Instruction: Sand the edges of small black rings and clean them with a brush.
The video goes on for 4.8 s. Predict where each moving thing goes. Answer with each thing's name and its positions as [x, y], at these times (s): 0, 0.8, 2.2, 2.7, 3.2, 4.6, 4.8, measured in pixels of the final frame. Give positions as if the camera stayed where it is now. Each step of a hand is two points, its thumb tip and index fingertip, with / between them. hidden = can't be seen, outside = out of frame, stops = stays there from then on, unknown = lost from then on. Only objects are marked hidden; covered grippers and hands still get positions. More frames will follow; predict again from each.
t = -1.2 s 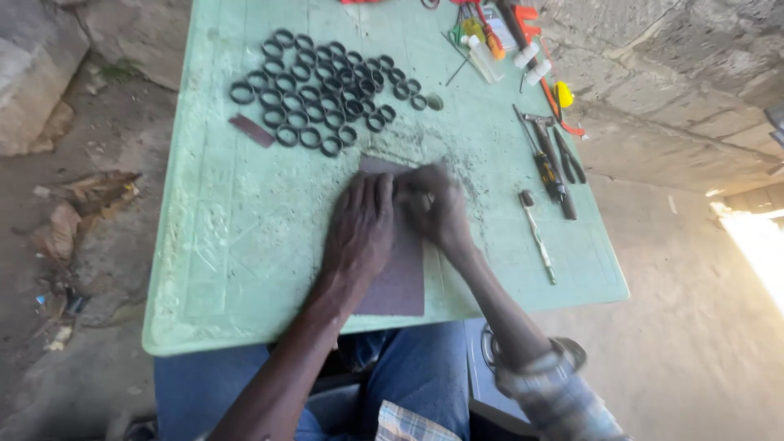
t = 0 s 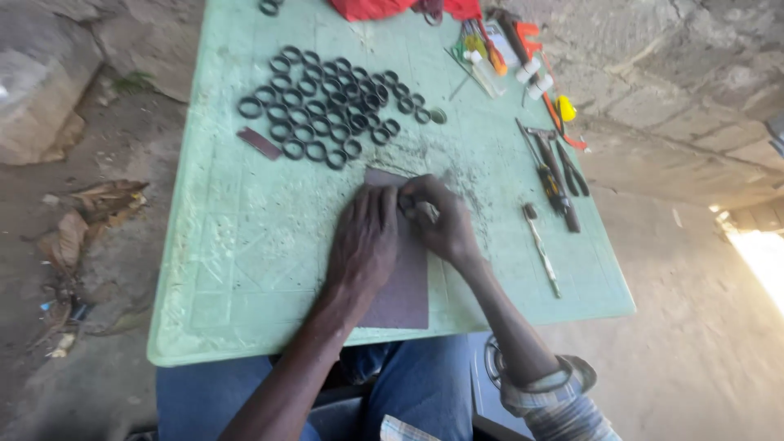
small black ring: [407, 203] [411, 209] [407, 191] [412, 197] [416, 183] [409, 212] [410, 190]

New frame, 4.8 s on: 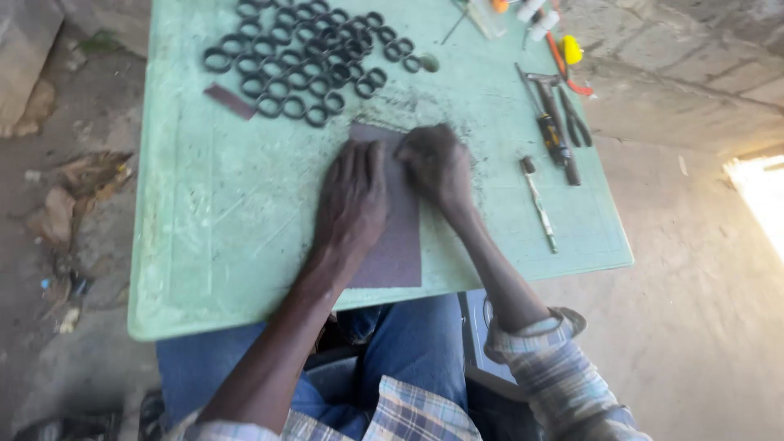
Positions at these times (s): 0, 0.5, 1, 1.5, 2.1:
small black ring: [403, 154] [402, 170] [400, 172] [399, 159] [408, 165]
right hand: [407, 157]/[412, 148] [388, 173]/[423, 165] [397, 169]/[412, 164] [409, 158]/[409, 153] [409, 164]/[402, 152]

